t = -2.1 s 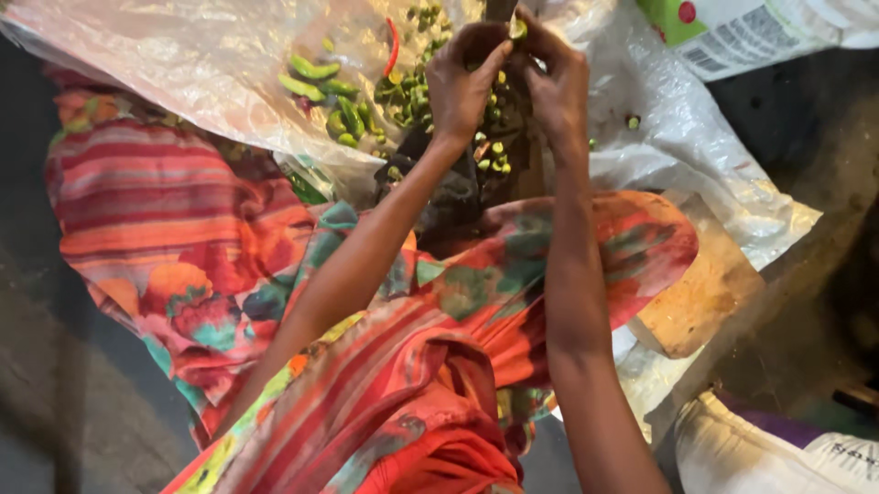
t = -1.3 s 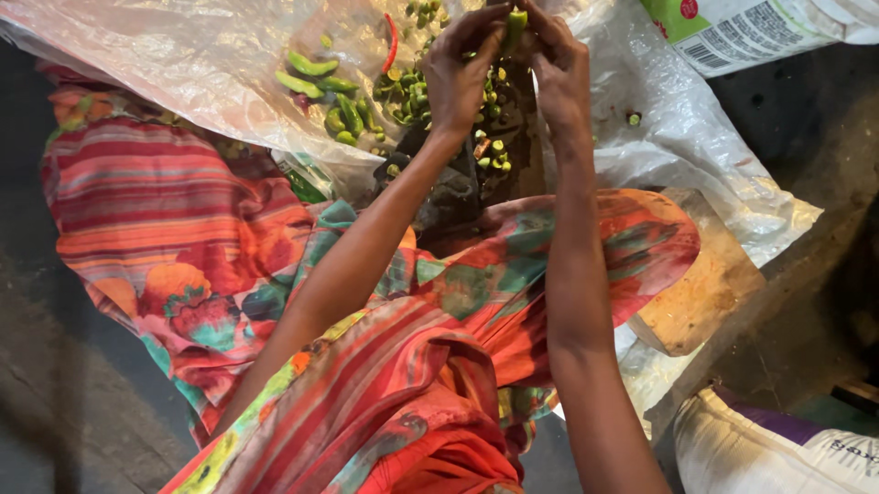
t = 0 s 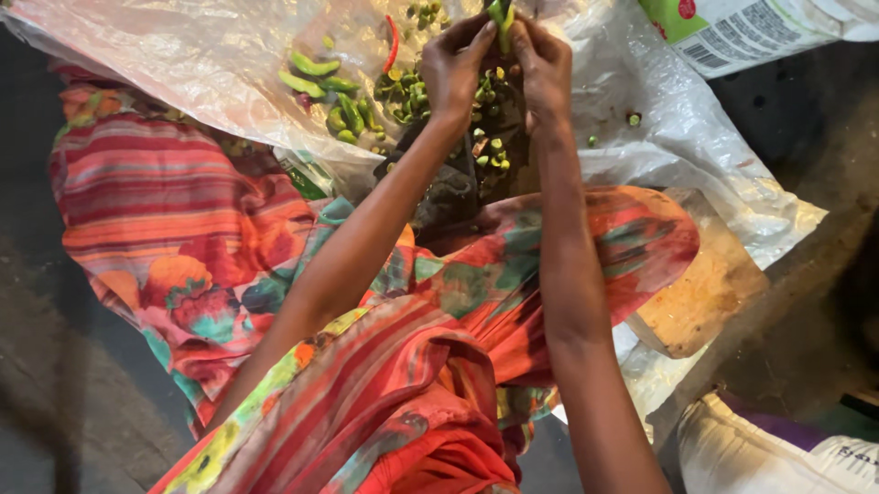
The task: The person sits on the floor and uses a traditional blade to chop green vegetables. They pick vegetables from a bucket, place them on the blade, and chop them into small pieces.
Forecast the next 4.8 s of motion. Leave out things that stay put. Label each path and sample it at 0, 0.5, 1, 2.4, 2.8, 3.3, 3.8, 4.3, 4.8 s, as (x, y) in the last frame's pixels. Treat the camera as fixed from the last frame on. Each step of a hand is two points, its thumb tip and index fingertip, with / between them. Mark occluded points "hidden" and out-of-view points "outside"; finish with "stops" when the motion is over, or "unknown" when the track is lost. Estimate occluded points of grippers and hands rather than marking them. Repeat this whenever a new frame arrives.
small green gourd: (501, 23) (501, 30) (503, 33) (497, 26) (515, 46) (505, 32) (496, 41) (490, 48) (581, 118)
left hand: (492, 21)/(491, 11) (469, 24)/(486, 22) (501, 22)/(495, 12) (489, 21)/(488, 12) (507, 38)/(498, 25) (458, 37)/(476, 11) (498, 15)/(489, 31) (479, 36)/(481, 34) (402, 51)/(413, 39)
right hand: (519, 25)/(511, 13) (516, 34)/(510, 17) (529, 22)/(526, 7) (511, 28)/(512, 16) (552, 32)/(543, 29) (501, 41)/(513, 31) (534, 19)/(532, 23) (511, 38)/(506, 33) (603, 98)/(591, 93)

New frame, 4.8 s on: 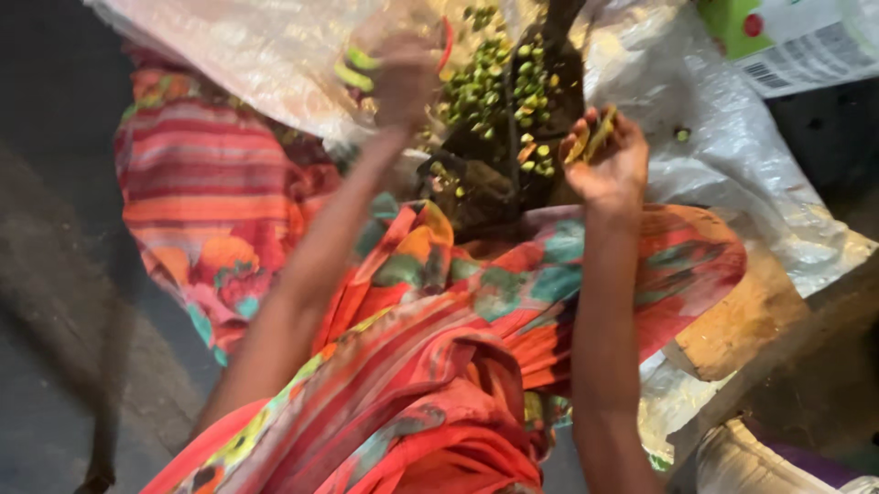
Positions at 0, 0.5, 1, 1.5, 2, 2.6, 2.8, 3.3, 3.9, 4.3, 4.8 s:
curved green gourd: (361, 59) (428, 84) (489, 107) (510, 123) (572, 41) (561, 61) (550, 70) (543, 68) (550, 58) (547, 66) (543, 75)
left hand: (424, 64)/(435, 53) (364, 98)/(377, 76) (470, 119)/(464, 83) (507, 114)/(490, 75) (535, 43)/(536, 24) (501, 62)/(495, 51) (518, 57)/(517, 38) (519, 56)/(521, 42) (524, 45)/(527, 33) (528, 38)/(523, 37) (525, 80)/(523, 69)

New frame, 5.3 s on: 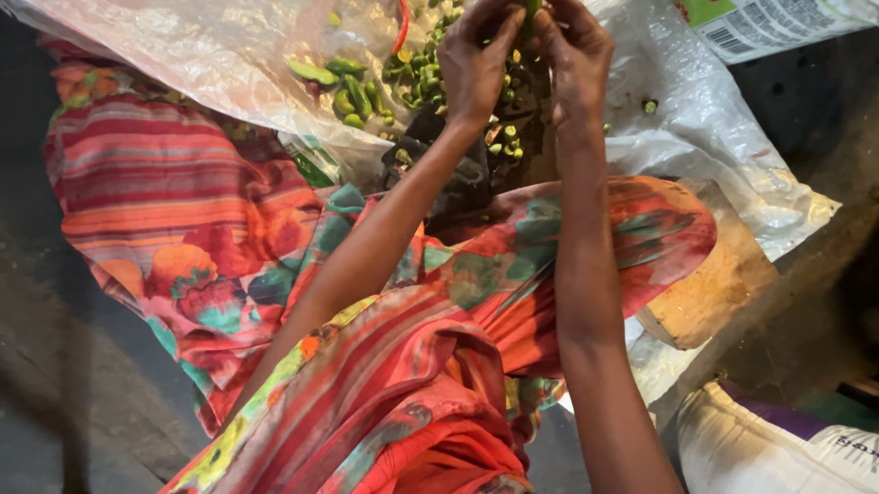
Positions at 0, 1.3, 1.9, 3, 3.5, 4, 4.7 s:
curved green gourd: (530, 11) hidden (531, 3) (511, 8) (508, 22) (502, 20) (504, 78)
left hand: (519, 10)/outside (479, 7)/(491, 13) (515, 5)/outside outside/(494, 4) (497, 5)/(495, 1) (489, 3)/outside (454, 26)/outside
right hand: (540, 15)/outside (527, 27)/(518, 6) (533, 16)/outside outside/(526, 7) outside (522, 7)/outside (504, 61)/(507, 56)

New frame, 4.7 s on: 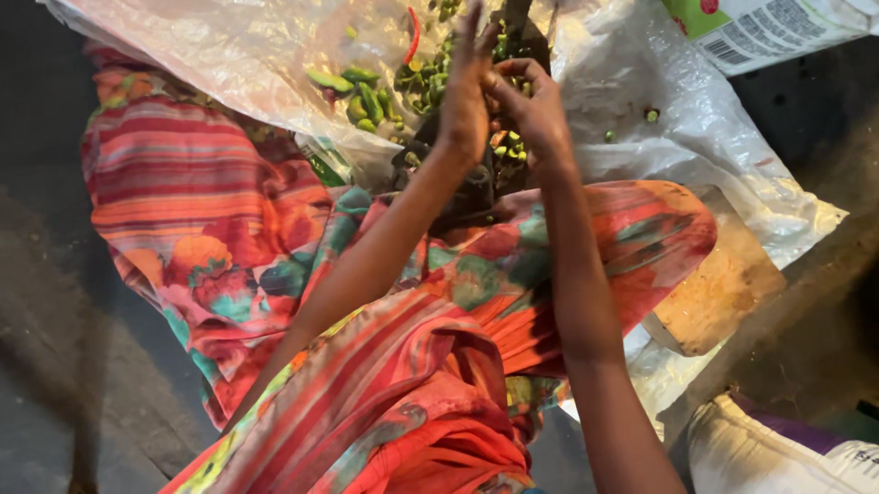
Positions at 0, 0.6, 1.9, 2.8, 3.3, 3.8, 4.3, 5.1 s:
curved green gourd: (505, 88) outside hidden hidden hidden hidden hidden hidden
slender green gourd: (369, 103) hidden (522, 73) (527, 40) (530, 22) (543, 25) (524, 36) (525, 40)
left hand: (457, 39)/(476, 12) (365, 119)/(376, 103) (508, 80)/(501, 57) (507, 21)/(503, 20) (508, 25)/(509, 11) (491, 33)/(487, 24) (512, 34)/(507, 20) (499, 19)/(495, 25)
right hand: (505, 71)/(508, 68) (718, 18)/outside (535, 72)/(534, 59) (537, 26)/(538, 23) (552, 20)/(559, 4) (530, 27)/(544, 11) (533, 41)/(533, 18) (535, 14)/(530, 16)

